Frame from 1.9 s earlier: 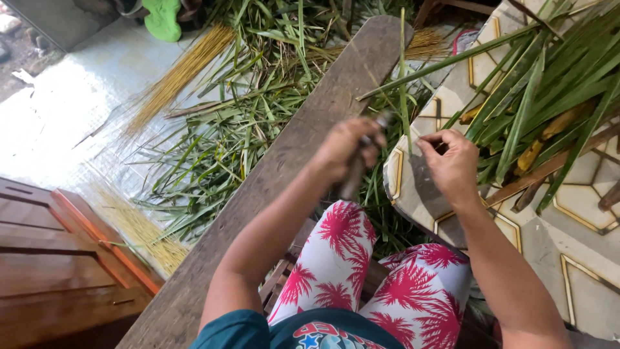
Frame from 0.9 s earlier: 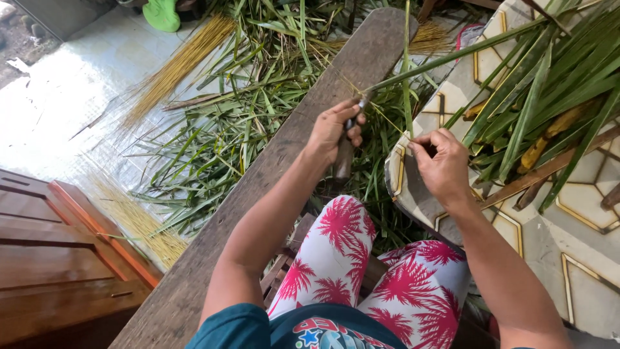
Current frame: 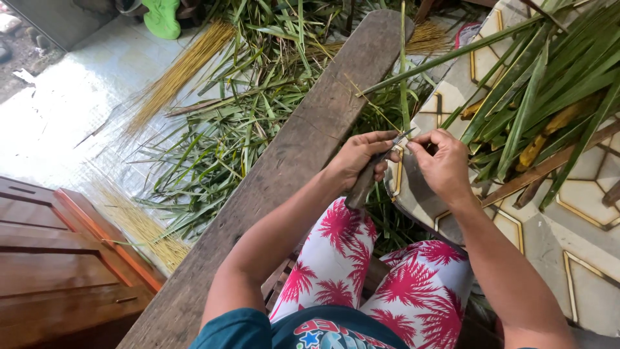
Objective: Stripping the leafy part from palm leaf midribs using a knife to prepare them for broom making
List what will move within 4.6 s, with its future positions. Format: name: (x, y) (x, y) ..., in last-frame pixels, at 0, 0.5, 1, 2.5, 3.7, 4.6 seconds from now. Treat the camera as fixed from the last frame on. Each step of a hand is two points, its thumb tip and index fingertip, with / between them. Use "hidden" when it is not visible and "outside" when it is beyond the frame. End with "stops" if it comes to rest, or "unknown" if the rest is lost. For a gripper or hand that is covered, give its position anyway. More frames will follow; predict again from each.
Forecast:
wooden-handled knife: (376, 166) (333, 135) (344, 142) (379, 170) (348, 147) (359, 162)
thin yellow palm midrib: (376, 107) (372, 117) (354, 87) (360, 92) (368, 88) (365, 83)
left hand: (392, 143)/(398, 133) (340, 106)/(343, 95) (352, 114)/(356, 113) (397, 146)/(403, 137) (357, 121)/(361, 118) (376, 131)/(382, 123)

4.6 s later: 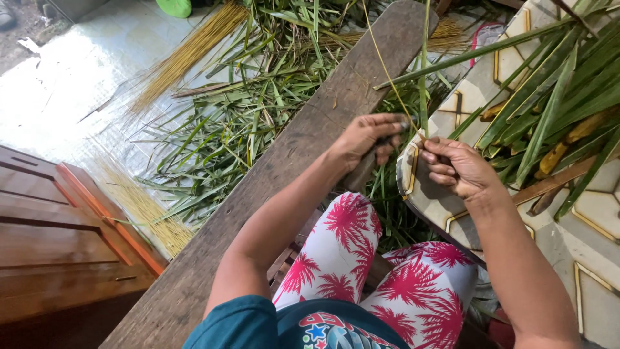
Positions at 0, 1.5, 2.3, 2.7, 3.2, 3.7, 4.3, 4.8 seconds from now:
wooden-handled knife: (374, 155) (323, 113) (289, 131) (308, 137) (341, 148) (394, 153) (368, 139) (383, 156)
thin yellow palm midrib: (387, 74) (383, 118) (510, 77) (501, 83) (516, 125) (496, 138) (407, 122) (413, 121)
left hand: (395, 125)/(400, 116) (327, 79)/(328, 70) (305, 104)/(295, 117) (284, 120)/(282, 137) (374, 123)/(369, 126) (414, 124)/(423, 119) (383, 109)/(388, 112) (403, 132)/(412, 124)
right hand: (426, 142)/(423, 146) (421, 153)/(424, 155) (499, 114)/(498, 108) (464, 115)/(470, 109) (439, 118)/(449, 113) (436, 122)/(440, 121) (435, 140)/(433, 130) (428, 139)/(423, 135)

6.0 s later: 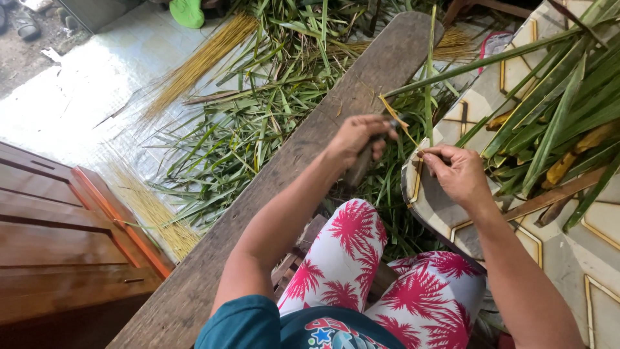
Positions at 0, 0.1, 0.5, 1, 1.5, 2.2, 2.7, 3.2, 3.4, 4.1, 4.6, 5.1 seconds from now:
wooden-handled knife: (368, 153) (358, 141) (352, 141) (320, 125) (346, 136) (383, 157) (362, 139) (323, 119) (344, 136) (377, 151) (359, 131) (379, 161)
thin yellow palm midrib: (411, 141) (409, 143) (411, 143) (412, 143) (427, 124) (417, 130) (414, 136) (421, 133) (427, 129) (418, 131) (412, 133) (419, 127)
left hand: (385, 124)/(390, 118) (374, 116)/(379, 109) (370, 113)/(370, 100) (335, 96)/(337, 88) (358, 106)/(352, 91) (399, 130)/(405, 121) (375, 112)/(377, 101) (329, 94)/(328, 86) (359, 105)/(361, 102) (394, 126)/(400, 116) (367, 107)/(369, 98) (401, 138)/(407, 127)
right hand: (425, 156)/(419, 153) (422, 159)/(415, 156) (424, 157)/(418, 156) (430, 160)/(426, 157) (442, 152)/(439, 146) (431, 150)/(429, 145) (426, 151)/(422, 148) (436, 152)/(433, 150) (442, 146)/(440, 142) (431, 148)/(428, 145) (426, 154)/(422, 151) (436, 148)/(432, 149)

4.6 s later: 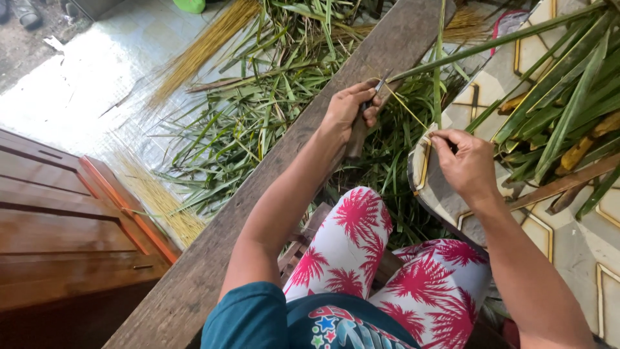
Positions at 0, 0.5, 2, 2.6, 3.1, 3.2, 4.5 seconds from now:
wooden-handled knife: (363, 118) (384, 150) (374, 99) (304, 81) (246, 66) (205, 76) (146, 220)
left hand: (371, 93)/(374, 83) (407, 125)/(414, 114) (383, 109)/(390, 93) (395, 119)/(396, 115) (254, 65)/(254, 64) (215, 76)/(214, 72) (145, 193)/(143, 196)
right hand: (433, 141)/(429, 138) (444, 136)/(440, 137) (435, 144)/(435, 139) (433, 141)/(431, 135) (442, 144)/(432, 130) (449, 131)/(444, 120) (439, 132)/(445, 111)

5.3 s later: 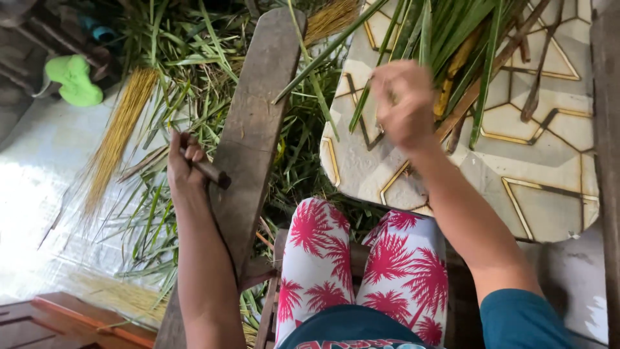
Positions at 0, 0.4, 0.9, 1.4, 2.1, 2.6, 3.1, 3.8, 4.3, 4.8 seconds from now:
wooden-handled knife: (201, 165) (204, 162) (204, 161) (205, 160) (205, 162) (206, 164) (205, 163) (265, 153) (283, 156) (283, 155)
dried brown palm leaf: (494, 66) (494, 66) (494, 66) (494, 66) (476, 75) (497, 97) (539, 133) (267, 52) (259, 55) (253, 58)
left hand: (173, 131)/(181, 136) (177, 128)/(185, 133) (179, 127)/(190, 130) (182, 127)/(192, 127) (178, 128)/(189, 128) (179, 129)/(191, 129) (178, 130)/(191, 128) (260, 129)/(268, 125) (279, 131)/(285, 122) (279, 132)/(286, 123)
right hand: (380, 75)/(380, 82) (464, 91)/(482, 96) (440, 88)/(450, 77) (450, 116)/(454, 128) (423, 143)/(423, 156) (481, 192)/(469, 191) (474, 250)/(468, 236) (307, 106)/(309, 110) (299, 107)/(303, 112) (295, 108)/(301, 107)

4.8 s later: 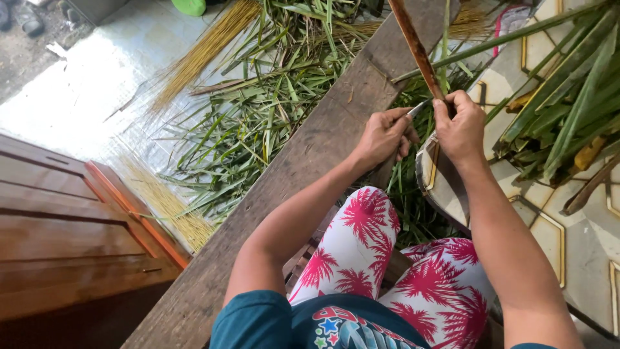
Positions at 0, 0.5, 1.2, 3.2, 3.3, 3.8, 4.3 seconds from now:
wooden-handled knife: (397, 141) (394, 144) (373, 127) (314, 106) (331, 113) (379, 122) (375, 125)
dried brown palm leaf: (408, 29) (385, 34) (354, 54) (418, 65) (395, 62) (360, 75) (361, 67)
left hand: (410, 117)/(418, 110) (407, 118)/(414, 113) (380, 100)/(384, 98) (327, 72)/(328, 81) (345, 78)/(355, 83) (397, 93)/(392, 98) (385, 85)/(382, 98)
right hand: (438, 100)/(443, 101) (432, 103)/(440, 103) (419, 135)/(424, 136) (541, 155)/(538, 138) (482, 127)/(479, 111) (398, 113)/(403, 98) (393, 97)/(397, 101)

